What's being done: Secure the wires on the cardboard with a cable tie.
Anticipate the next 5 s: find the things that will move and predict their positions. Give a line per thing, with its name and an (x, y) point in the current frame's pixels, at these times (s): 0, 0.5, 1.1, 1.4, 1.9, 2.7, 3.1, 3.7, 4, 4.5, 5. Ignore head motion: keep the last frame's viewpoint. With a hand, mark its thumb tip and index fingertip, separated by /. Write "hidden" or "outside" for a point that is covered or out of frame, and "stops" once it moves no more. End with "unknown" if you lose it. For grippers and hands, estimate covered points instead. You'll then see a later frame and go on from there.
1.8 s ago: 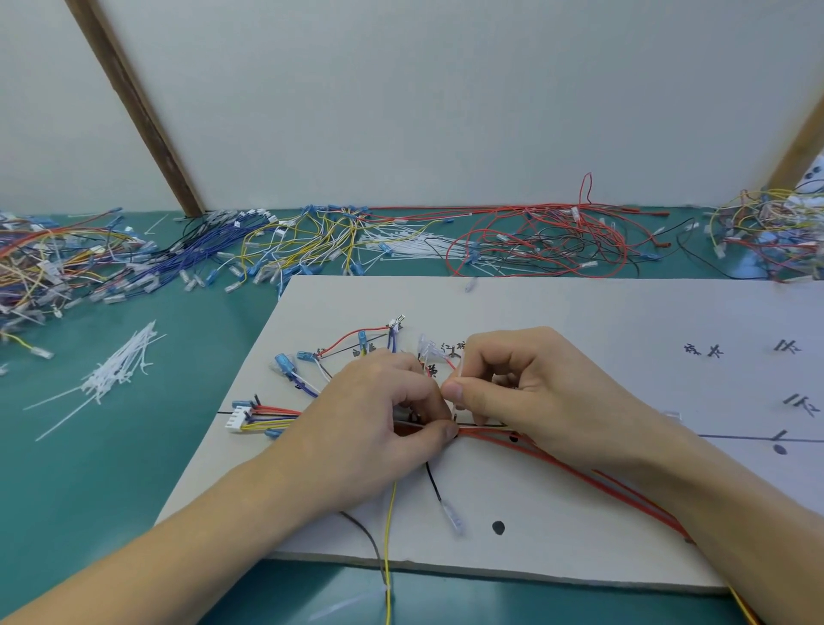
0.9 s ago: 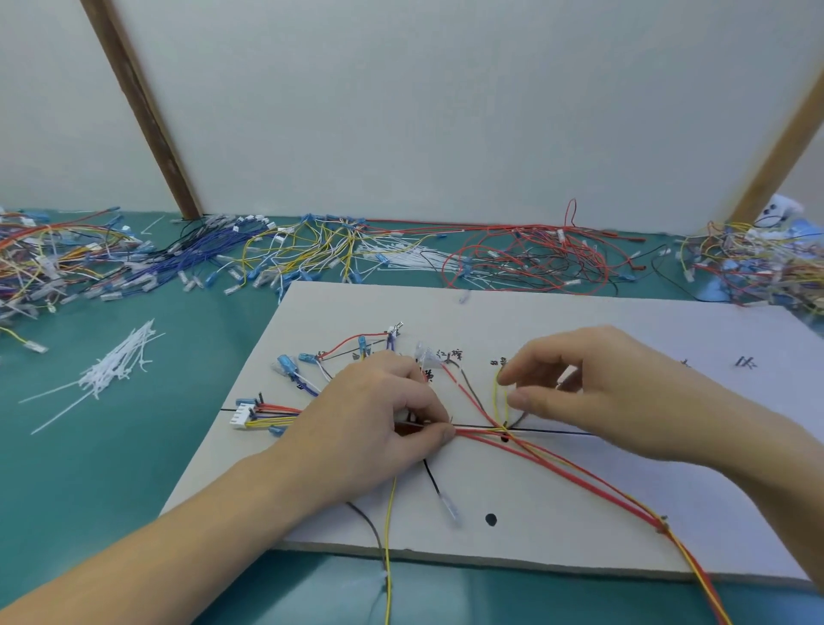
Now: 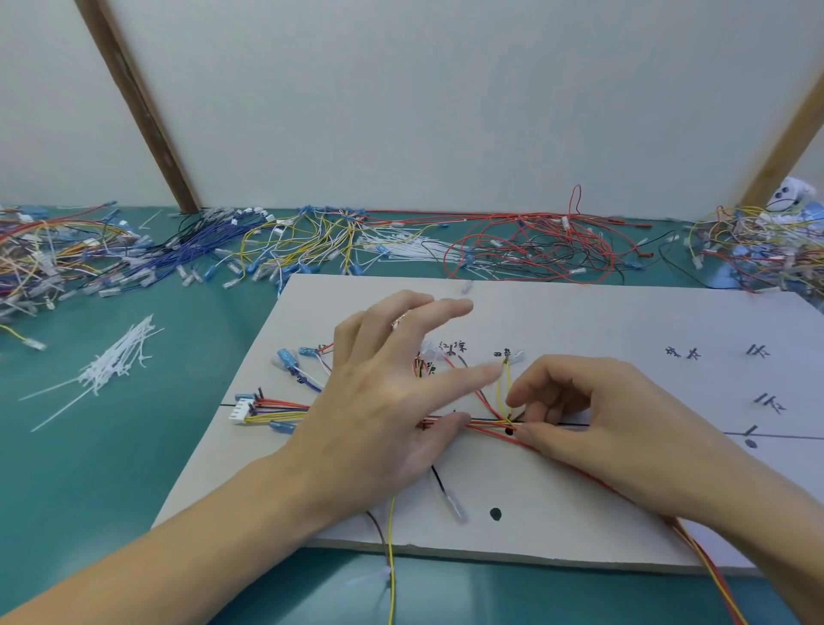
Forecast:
white cable tie: hidden hidden hidden hidden (378, 257) (456, 235) (531, 337) (542, 327) (530, 337) (536, 342) (533, 344)
left hand: (463, 415)/(492, 365) (476, 429)/(476, 426) (477, 417)/(483, 397) (475, 419)/(478, 376) (475, 415)/(473, 380) (473, 424)/(473, 383) (475, 397)/(474, 379) (517, 345)/(530, 348) (513, 355)/(522, 352) (501, 337)/(502, 329) (498, 355)/(504, 348)
right hand: (520, 431)/(516, 415) (525, 445)/(525, 431) (456, 299)/(462, 308) (403, 241)/(383, 250) (387, 255)/(384, 258) (455, 225)/(447, 202) (526, 314)/(527, 328) (561, 296)/(539, 295) (552, 303)/(523, 307) (542, 325)/(533, 321) (542, 320)/(535, 314)

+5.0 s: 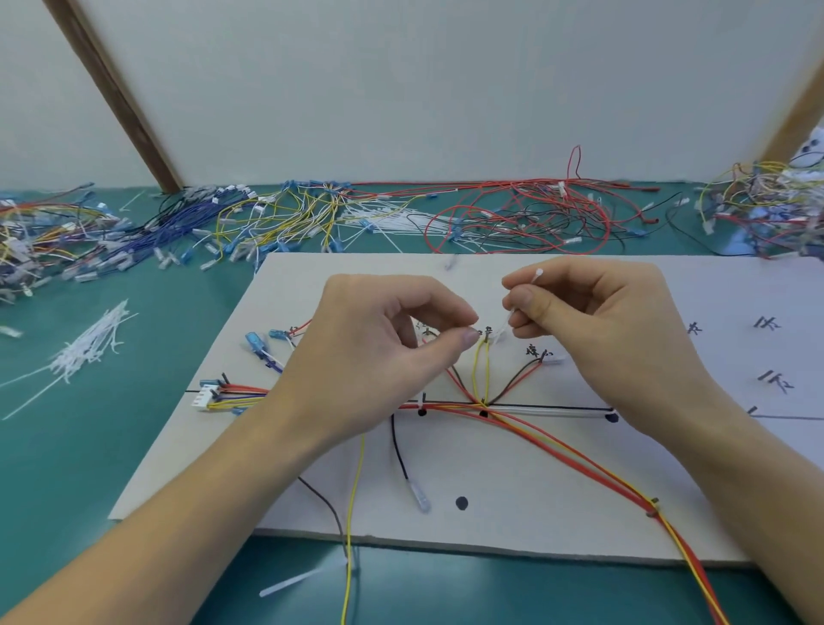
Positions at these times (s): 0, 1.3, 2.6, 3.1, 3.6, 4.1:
white cable tie: (507, 322) (476, 364) (477, 381) (479, 390) stops
left hand: (467, 335)/(471, 328) (474, 407)/(463, 405) (464, 409)/(479, 413) (464, 426)/(478, 422) (475, 461)/(477, 424) (479, 428)/(473, 426)
right hand: (520, 295)/(511, 289) (490, 334)/(483, 333) (478, 355)/(461, 343) (478, 378)/(461, 370) (486, 414)/(459, 372) (488, 416)/(463, 369)

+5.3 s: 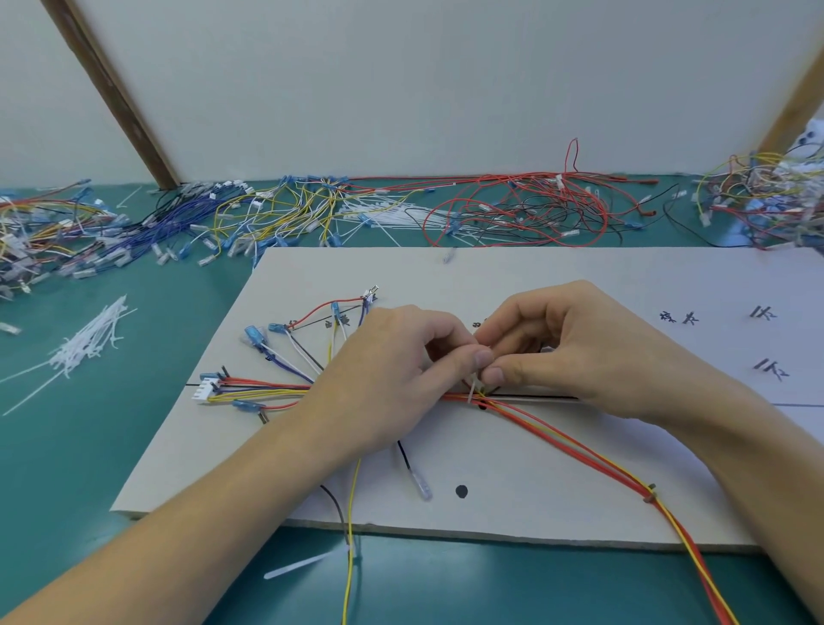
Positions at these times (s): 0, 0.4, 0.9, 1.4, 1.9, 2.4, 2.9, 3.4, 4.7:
left hand: (486, 349)/(474, 367) (481, 345)/(470, 370) (482, 384)/(473, 369) (477, 379)/(481, 368) (478, 379)/(479, 370) (477, 380)/(476, 371) (477, 380)/(476, 371) (480, 378)/(476, 371) (480, 372)/(487, 363)
right hand: (485, 382)/(478, 348) (478, 373)/(480, 358) (477, 364)/(484, 363) (488, 366)/(478, 358) (487, 369)/(482, 355) (485, 370)/(480, 351) (489, 373)/(487, 355) (490, 371)/(480, 357) (487, 359)/(486, 331)

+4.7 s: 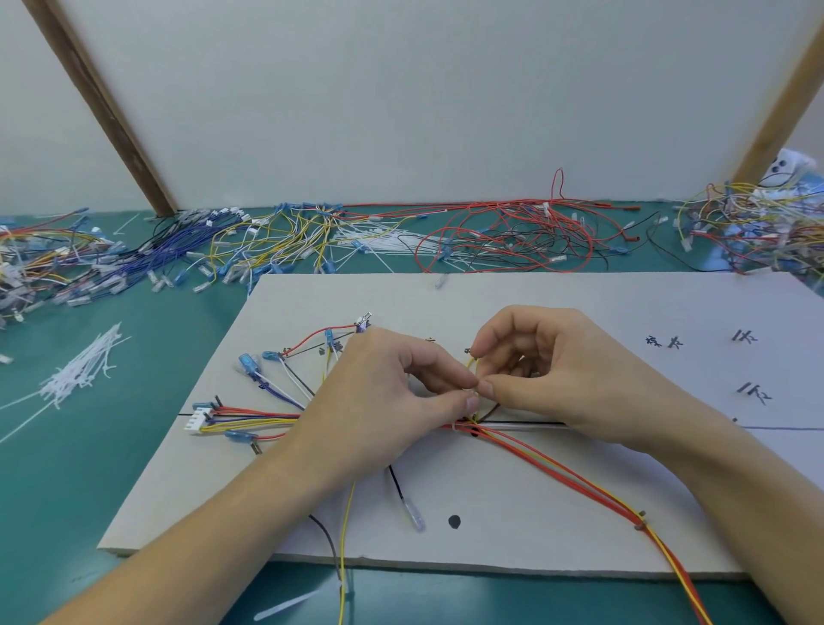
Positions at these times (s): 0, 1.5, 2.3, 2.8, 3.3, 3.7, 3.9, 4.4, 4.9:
left hand: (471, 399)/(478, 390) (475, 396)/(477, 392) (473, 395)/(476, 396) (476, 396)/(478, 395) (476, 396)/(478, 395) (474, 395)/(476, 397) (473, 399)/(477, 398) (473, 399)/(475, 398) (476, 383)/(475, 394)

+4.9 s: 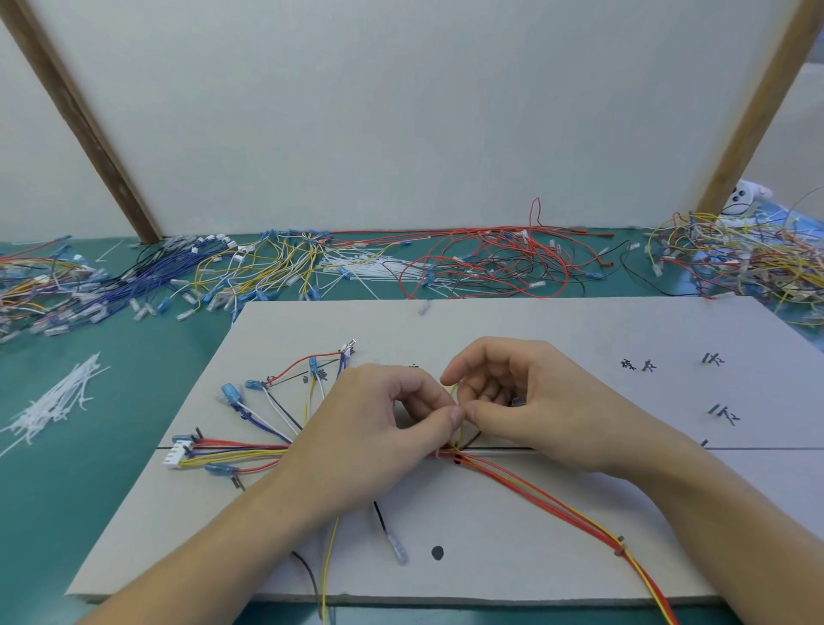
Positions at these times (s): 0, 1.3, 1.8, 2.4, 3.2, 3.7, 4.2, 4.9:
left hand: (458, 410)/(456, 421) (451, 416)/(453, 408) (446, 424)/(452, 415) (451, 430)/(458, 421) (450, 424)/(459, 421) stops
right hand: (466, 409)/(445, 387) (458, 419)/(442, 390) (461, 419)/(446, 405) (465, 416)/(450, 413) (464, 420)/(447, 408) stops

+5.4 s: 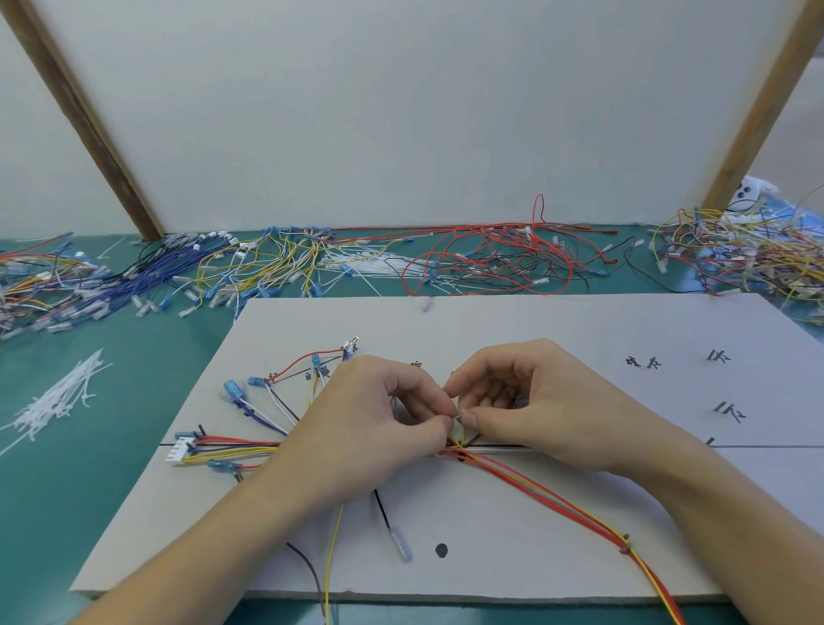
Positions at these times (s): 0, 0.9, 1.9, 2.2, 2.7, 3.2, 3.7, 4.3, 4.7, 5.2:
left hand: (441, 423)/(456, 426) (449, 415)/(456, 416) (448, 418)/(461, 419) (447, 414)/(458, 416) (450, 416)/(461, 418) (448, 419)/(464, 420) (458, 422)/(467, 420) (454, 420)/(464, 418) (460, 421)/(461, 423) (465, 411)/(462, 423)
right hand: (465, 417)/(447, 400) (464, 419)/(446, 401) (464, 420)/(446, 403) (464, 418)/(445, 402) (464, 419)/(446, 402) (466, 419)/(445, 404) (465, 420)/(448, 400) (465, 409)/(453, 389) (469, 406)/(446, 391) (476, 402)/(445, 376)

